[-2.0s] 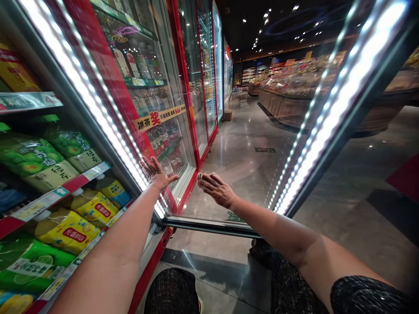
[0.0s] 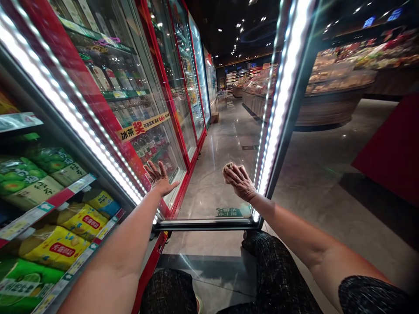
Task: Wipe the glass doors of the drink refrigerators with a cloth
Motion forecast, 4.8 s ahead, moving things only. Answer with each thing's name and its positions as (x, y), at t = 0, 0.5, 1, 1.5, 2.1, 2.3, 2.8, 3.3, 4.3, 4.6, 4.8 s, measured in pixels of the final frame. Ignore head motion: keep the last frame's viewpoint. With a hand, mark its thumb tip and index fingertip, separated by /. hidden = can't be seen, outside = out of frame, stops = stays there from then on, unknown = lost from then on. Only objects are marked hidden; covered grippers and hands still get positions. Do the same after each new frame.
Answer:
small beige cloth: (230, 172) (243, 180) (250, 175) (265, 169) (259, 167) (261, 165) (252, 167) (238, 168) (217, 172) (220, 172) (208, 170)
right hand: (232, 180)/(221, 174) (242, 186)/(234, 177) (249, 183)/(245, 173) (262, 176)/(256, 165) (258, 174)/(252, 164) (260, 173)/(253, 162) (250, 176)/(245, 164) (236, 177)/(229, 166) (218, 180)/(209, 172) (219, 180)/(209, 172) (208, 178)/(198, 170)

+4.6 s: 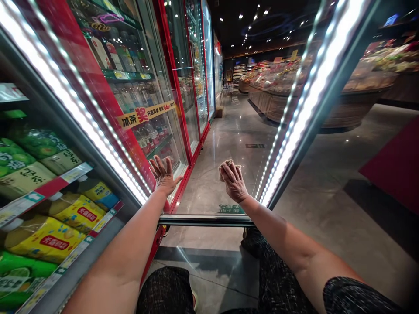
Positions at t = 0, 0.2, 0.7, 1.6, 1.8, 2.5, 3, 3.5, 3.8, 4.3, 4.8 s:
small beige cloth: (228, 170) (216, 167) (206, 167) (186, 169) (178, 170) (160, 176) (154, 177) (147, 181) (142, 174) (135, 170) (135, 169)
left hand: (181, 176)/(166, 158) (179, 175)/(167, 159) (173, 177)/(169, 161) (163, 183)/(161, 166) (159, 183)/(152, 166) (143, 183)/(149, 168) (134, 183)/(144, 168) (125, 183)/(135, 165) (121, 184)/(134, 165) (120, 180)/(125, 162) (121, 178)/(124, 161)
right hand: (227, 179)/(217, 169) (215, 176)/(205, 166) (207, 176)/(196, 166) (187, 179)/(176, 171) (177, 179)/(168, 171) (162, 185)/(152, 180) (155, 186)/(146, 180) (149, 188)/(139, 183) (142, 183)/(134, 180) (133, 180)/(127, 176) (132, 177)/(127, 176)

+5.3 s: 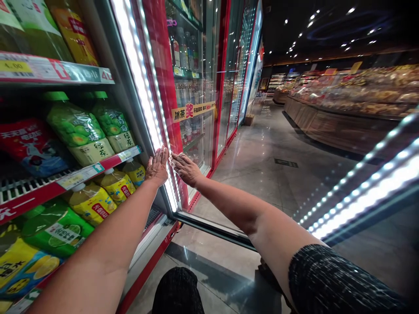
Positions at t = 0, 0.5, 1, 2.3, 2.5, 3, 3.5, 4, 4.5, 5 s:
small beige cloth: (179, 162) (187, 164) (191, 162) (216, 166) (216, 164) (226, 163) (241, 165) (258, 169) (267, 173) (281, 180)
left hand: (164, 168)/(166, 149) (167, 170)/(168, 150) (177, 169)/(169, 147) (190, 166)/(170, 147) (192, 164)/(169, 147) (193, 163)/(169, 148) (192, 163)/(168, 148) (194, 164)/(187, 145) (212, 169)/(191, 146) (213, 170)/(191, 147)
right hand: (175, 169)/(169, 166) (184, 171)/(178, 167) (189, 172)/(181, 167) (214, 178)/(206, 168) (215, 177)/(206, 167) (224, 175)/(216, 164) (238, 177)/(231, 166) (254, 181)/(246, 168) (264, 186)/(256, 173) (277, 191)/(270, 178)

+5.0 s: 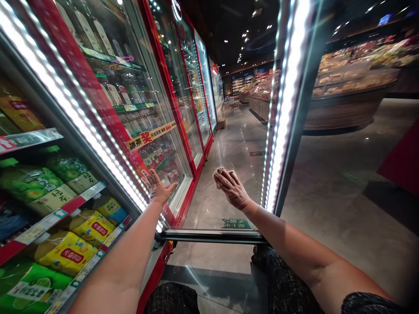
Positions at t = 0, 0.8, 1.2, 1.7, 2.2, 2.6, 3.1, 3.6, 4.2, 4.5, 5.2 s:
small beige cloth: (221, 176) (235, 172) (250, 172) (257, 176) (268, 170) (270, 161) (257, 160) (250, 159) (238, 166) (245, 158) (225, 163)
right hand: (223, 185)/(212, 177) (235, 182)/(224, 172) (247, 182)/(240, 170) (258, 184)/(249, 174) (268, 177)/(260, 166) (268, 170)/(263, 156) (257, 170)/(253, 156) (247, 170)/(242, 158) (238, 175)/(227, 168) (240, 170)/(233, 159) (222, 174)/(214, 164)

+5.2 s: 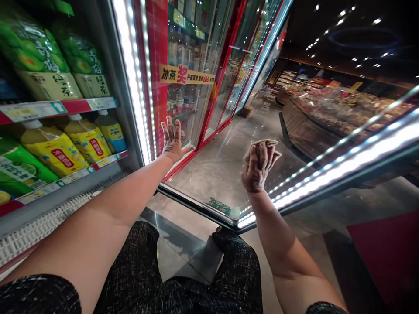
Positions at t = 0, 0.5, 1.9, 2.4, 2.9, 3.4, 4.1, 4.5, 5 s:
small beige cloth: (262, 153) (249, 150) (203, 138) (192, 133) (180, 128) (167, 123) (156, 100) (150, 105) (148, 102)
left hand: (194, 146)/(181, 120) (188, 153)/(179, 125) (162, 142)/(174, 126) (156, 137)/(169, 123) (150, 133)/(164, 116) (144, 125)/(158, 115) (133, 120)/(146, 107) (131, 108)/(142, 102) (135, 104)/(143, 85)
right hand: (249, 162)/(249, 148) (238, 160)/(237, 146) (199, 148)/(190, 135) (188, 142)/(179, 131) (177, 138)/(167, 126) (166, 132)/(155, 123) (153, 114)/(141, 103) (145, 114)/(139, 109) (142, 109)/(137, 107)

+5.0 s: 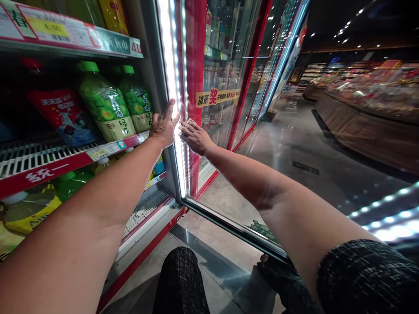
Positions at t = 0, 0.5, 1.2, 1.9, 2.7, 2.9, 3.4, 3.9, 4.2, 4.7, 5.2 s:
small beige cloth: (187, 128) (187, 119) (197, 120) (208, 136) (219, 122) (218, 128) (223, 135) (238, 148) (252, 145) (262, 161) (280, 168)
left hand: (176, 132)/(182, 113) (185, 130)/(185, 105) (194, 137)/(185, 106) (195, 140)/(180, 105) (196, 140)/(184, 101) (196, 141)/(183, 101) (199, 144)/(182, 101) (198, 144)/(183, 100) (199, 143)/(183, 100) stops
right hand: (182, 136)/(177, 134) (184, 129)/(178, 127) (197, 133)/(186, 126) (209, 148)/(199, 138) (218, 138)/(206, 127) (218, 142)/(207, 133) (226, 150)/(215, 141) (242, 160)/(230, 151) (257, 160)/(244, 152) (268, 174)/(255, 165) (285, 184)/(274, 176)

